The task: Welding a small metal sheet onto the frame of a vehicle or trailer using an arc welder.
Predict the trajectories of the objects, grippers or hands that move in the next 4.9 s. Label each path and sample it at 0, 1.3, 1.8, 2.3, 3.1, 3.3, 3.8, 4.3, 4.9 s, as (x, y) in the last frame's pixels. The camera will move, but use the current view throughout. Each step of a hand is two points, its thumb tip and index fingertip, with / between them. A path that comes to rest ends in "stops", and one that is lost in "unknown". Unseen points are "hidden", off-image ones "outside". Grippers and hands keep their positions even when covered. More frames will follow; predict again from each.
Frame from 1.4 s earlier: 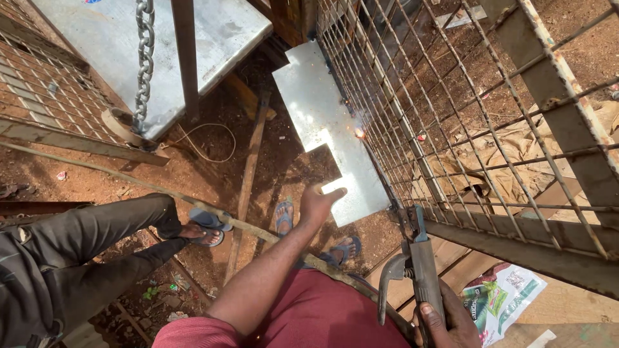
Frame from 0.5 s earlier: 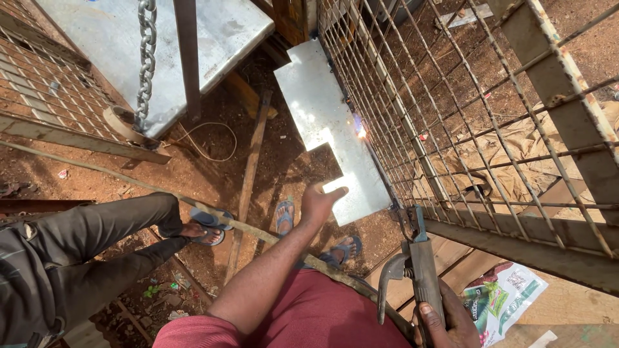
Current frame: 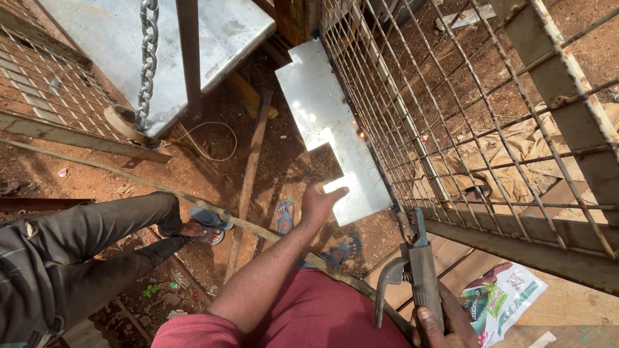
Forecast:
welding electrode holder: (422, 276) (419, 275) (418, 272) (417, 270) (433, 287) (447, 301) (449, 304) (447, 298) (443, 297)
right hand: (422, 305)/(432, 278) (416, 302)/(426, 277) (416, 300)/(424, 273) (415, 296)/(425, 273) (438, 321)/(446, 291) (457, 340)/(464, 309) (456, 347)/(459, 317) (455, 339)/(456, 313) (450, 336)/(456, 311)

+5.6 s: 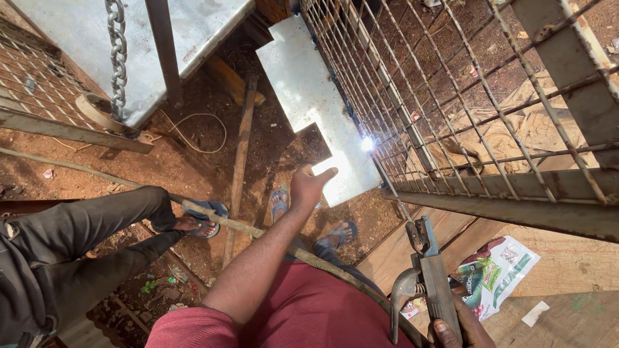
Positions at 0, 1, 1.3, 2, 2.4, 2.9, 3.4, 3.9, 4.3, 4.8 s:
welding electrode holder: (433, 281) (432, 282) (435, 281) (432, 276) (429, 276) (430, 280) (426, 277) (425, 285) (438, 314) (372, 335)
left hand: (335, 172)/(319, 176) (336, 171)/(319, 180) (335, 170)/(309, 165) (334, 174)/(317, 182) (334, 174)/(316, 181) (334, 173)/(315, 180) (335, 173)/(316, 181) (335, 174)/(317, 181) (332, 178)/(316, 181) (328, 176)/(313, 176)
right hand: (440, 321)/(444, 293) (438, 322)/(442, 293) (440, 321)/(443, 292) (438, 316)/(442, 290) (432, 312)/(437, 288) (433, 320)/(441, 292) (428, 311)/(436, 288) (428, 321)/(435, 293) outside/(448, 332) outside/(375, 347)

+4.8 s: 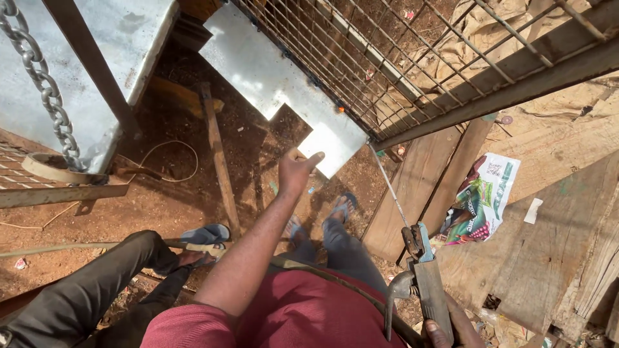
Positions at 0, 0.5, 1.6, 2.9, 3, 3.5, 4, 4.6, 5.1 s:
welding electrode holder: (427, 281) (394, 271) (408, 271) (386, 269) (385, 269) (386, 269) (388, 269) (393, 269) (394, 268)
right hand: (427, 318)/(435, 291) (388, 306)/(406, 281) (400, 305)/(400, 284) (377, 301)/(396, 278) (377, 305)/(397, 280) (378, 302)/(396, 279) (379, 301)/(398, 279) stops

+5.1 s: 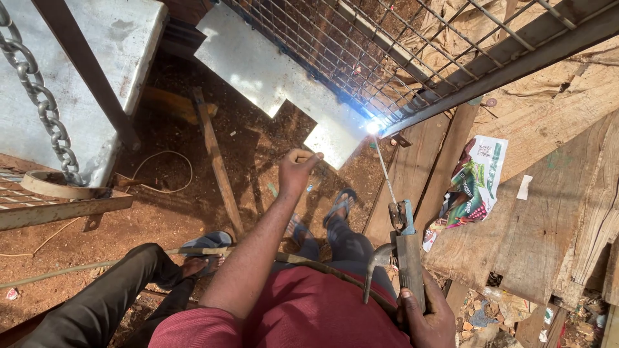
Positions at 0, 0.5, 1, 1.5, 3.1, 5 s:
welding electrode holder: (408, 257) (410, 255) (385, 234) (249, 244) outside hidden
notched metal sheet: (282, 85) (283, 86) (192, 128) (192, 128) (192, 128) hidden
left hand: (321, 156)/(312, 160) (322, 156)/(313, 159) (322, 196)/(315, 186) (277, 285)/(258, 261) (136, 291)/(127, 295) unknown
right hand: (404, 291)/(414, 265) (405, 288)/(413, 262) (390, 265)/(393, 233) (232, 322)/(213, 259) (183, 56)/outside unknown

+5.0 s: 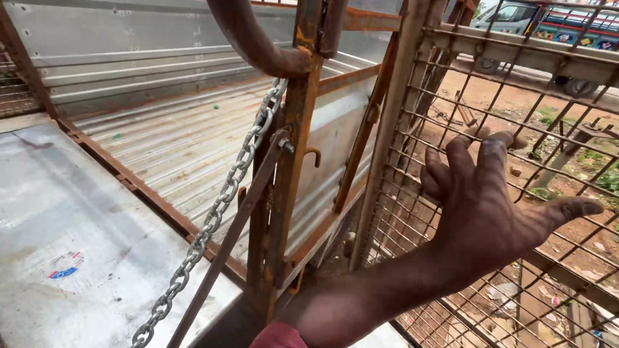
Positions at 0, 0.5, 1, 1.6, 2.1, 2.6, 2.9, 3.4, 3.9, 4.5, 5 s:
wire mesh gate panel: (513, 184) (449, 290) outside outside outside outside outside outside outside outside outside
left hand: (592, 220)/(501, 154) (411, 330)/(401, 324) outside outside outside outside outside outside outside outside outside

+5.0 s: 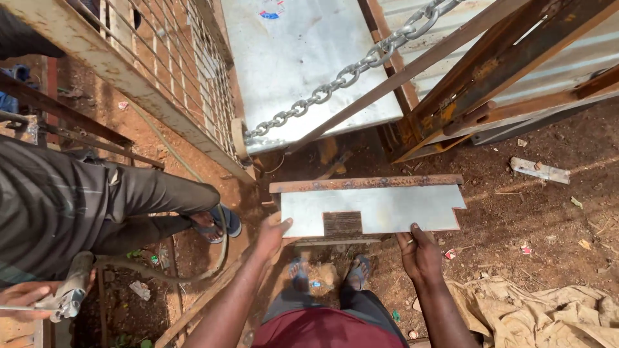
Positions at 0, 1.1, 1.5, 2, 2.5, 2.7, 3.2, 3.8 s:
welding electrode holder: (73, 285) (73, 285) (73, 285) (73, 285) (73, 285) (198, 287) (342, 317) (319, 235)
wire mesh gate panel: (356, 218) (306, 217) stops
notched metal sheet: (372, 207) (321, 180) stops
left hand: (291, 223)/(293, 216) (152, 249)/(149, 245) (127, 252)/(73, 240) (102, 214)/(103, 205) (153, 275)/(160, 263) (189, 310)/(194, 289) (267, 302)/(264, 296) (252, 295)/(249, 285)
right hand: (415, 229)/(411, 226) (379, 230)/(372, 225) (292, 270)/(284, 270) (226, 294)/(224, 295) (172, 314)/(185, 276) (179, 336)/(188, 290) (355, 324)/(362, 281) (321, 262)/(335, 226)

